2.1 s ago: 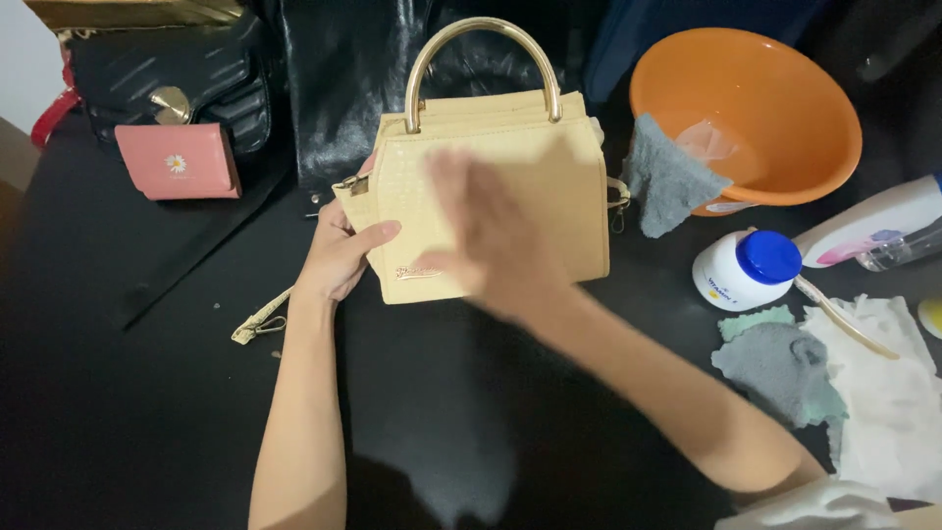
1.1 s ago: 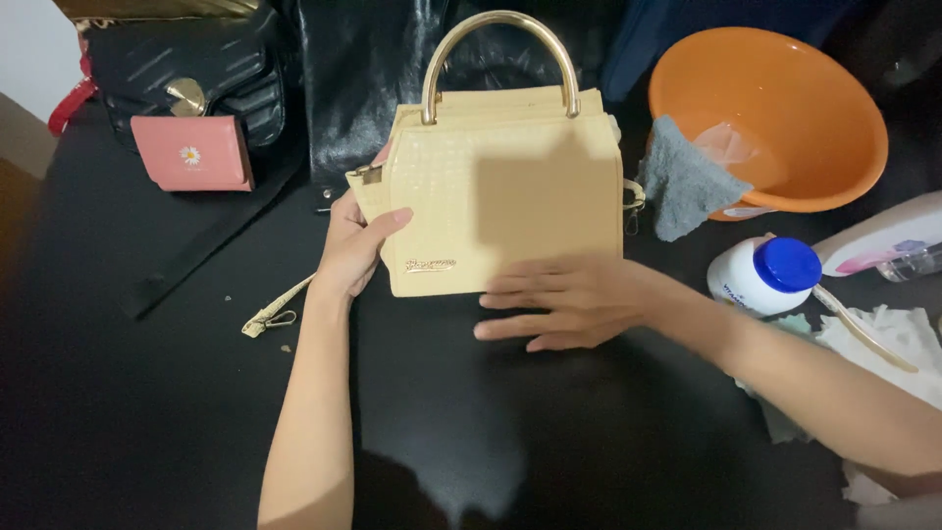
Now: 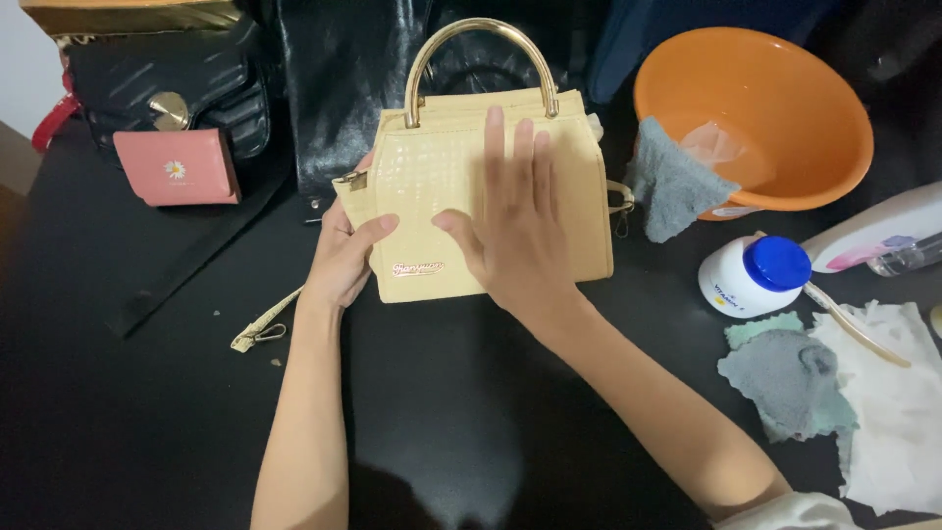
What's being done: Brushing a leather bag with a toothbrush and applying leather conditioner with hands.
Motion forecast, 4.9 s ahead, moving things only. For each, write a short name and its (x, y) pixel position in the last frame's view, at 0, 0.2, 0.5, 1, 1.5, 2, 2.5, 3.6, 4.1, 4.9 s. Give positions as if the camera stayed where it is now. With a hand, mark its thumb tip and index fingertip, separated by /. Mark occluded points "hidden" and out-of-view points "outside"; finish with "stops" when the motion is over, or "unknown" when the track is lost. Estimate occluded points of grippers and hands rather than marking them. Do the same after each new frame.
left hand: (404, 208)/(391, 161) (406, 208)/(396, 170) (404, 215)/(394, 178) (403, 216)/(395, 176) (412, 219)/(398, 180) (412, 210)/(400, 180) (397, 225)/(393, 176) (398, 224)/(392, 169) (398, 226)/(385, 160) (397, 225)/(387, 159)
right hand: (426, 220)/(487, 118) (406, 242)/(435, 140) (366, 255)/(381, 156) (384, 248)/(454, 148) (378, 227)/(425, 126) (462, 205)/(541, 116) (419, 248)/(489, 161) (357, 280)/(415, 177) (448, 261)/(522, 172) (440, 321)/(486, 223)

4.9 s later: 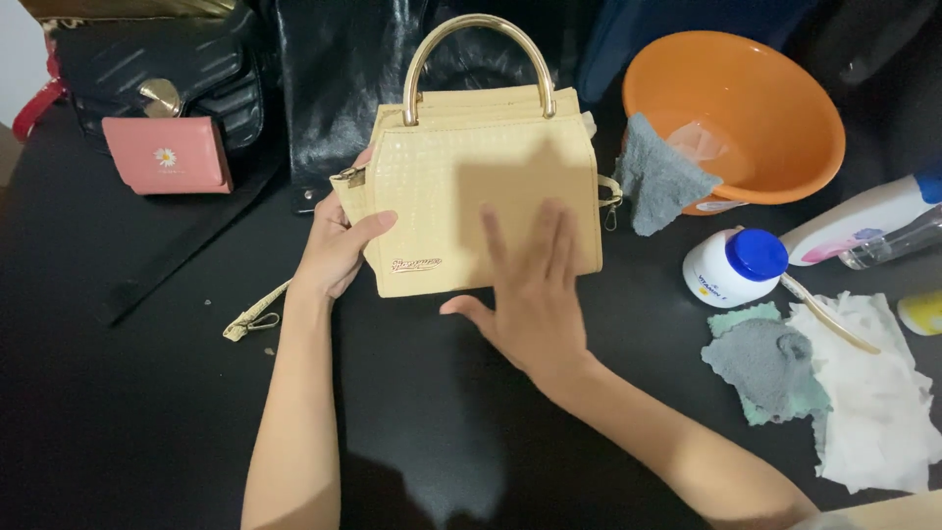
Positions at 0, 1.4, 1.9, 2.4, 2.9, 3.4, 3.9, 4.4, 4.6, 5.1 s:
left hand: (393, 215)/(383, 150) (407, 201)/(394, 175) (407, 199)/(393, 171) (403, 200)/(393, 170) (400, 204)/(385, 164) (393, 216)/(373, 153) (393, 218)/(372, 156) (393, 216)/(372, 153) stops
right hand: (435, 310)/(481, 213) (463, 356)/(445, 287) (527, 327)/(492, 300) (455, 337)/(428, 290) (390, 342)/(386, 262) (457, 344)/(486, 254) (405, 384)/(410, 278) (416, 336)/(455, 224) (371, 367)/(384, 253) (369, 333)/(387, 222)

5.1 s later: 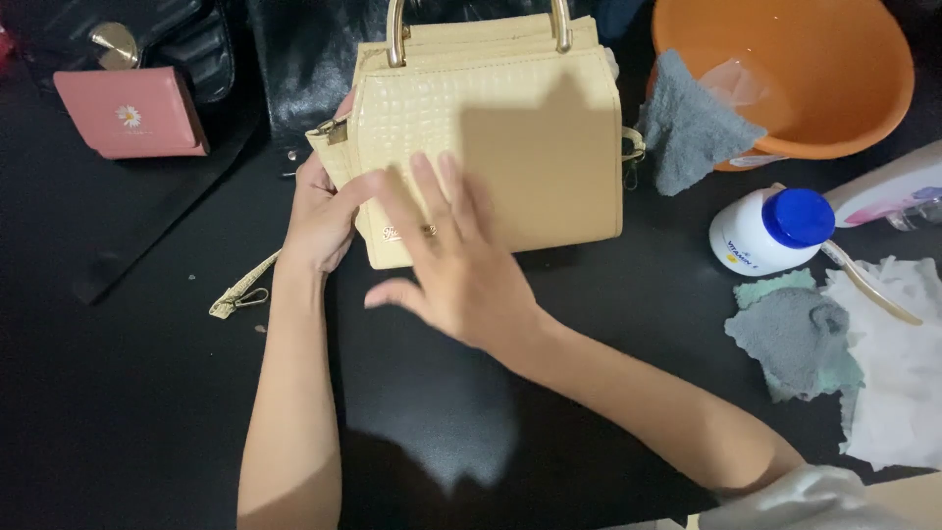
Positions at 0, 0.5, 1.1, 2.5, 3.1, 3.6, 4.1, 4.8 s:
pale yellow handbag with gold handle: (486, 143) (487, 146) (456, 139) (463, 138) stops
left hand: (385, 174)/(364, 104) (383, 173)/(360, 98) (352, 155)/(328, 93) (344, 155)/(310, 119) (347, 160)/(316, 125) (348, 168)/(327, 134) (321, 183)/(335, 147) (304, 168)/(335, 161)
right hand: (365, 311)/(377, 189) (531, 200)/(490, 179) (798, 63)/outside (511, 226)/(518, 145) (445, 252)/(533, 135) (422, 231)/(495, 121) (346, 241)/(389, 122) (363, 180)/(417, 77)

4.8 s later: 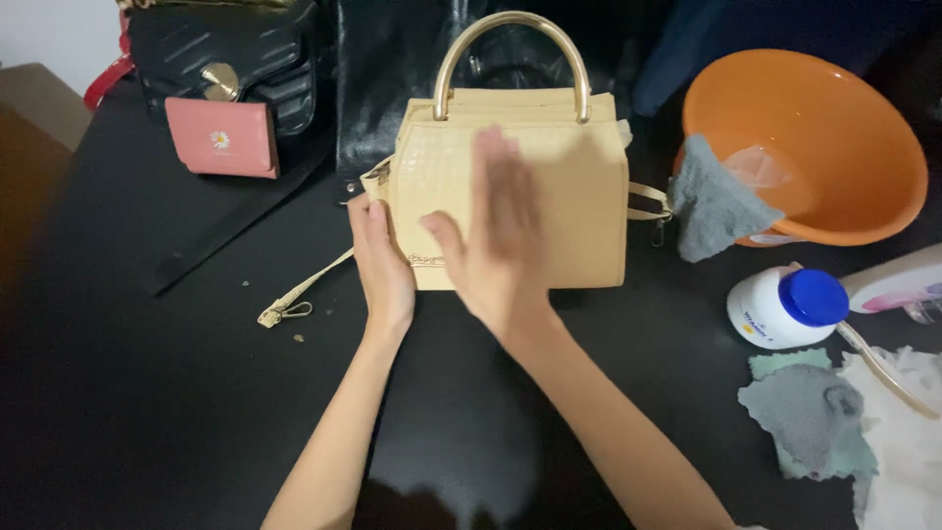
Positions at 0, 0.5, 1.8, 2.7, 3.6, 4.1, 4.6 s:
right hand: (417, 217)/(477, 138) (366, 217)/(404, 131) (393, 217)/(414, 141) (402, 207)/(457, 137) (434, 218)/(465, 150) (536, 196)/(602, 134) (356, 260)/(388, 180)

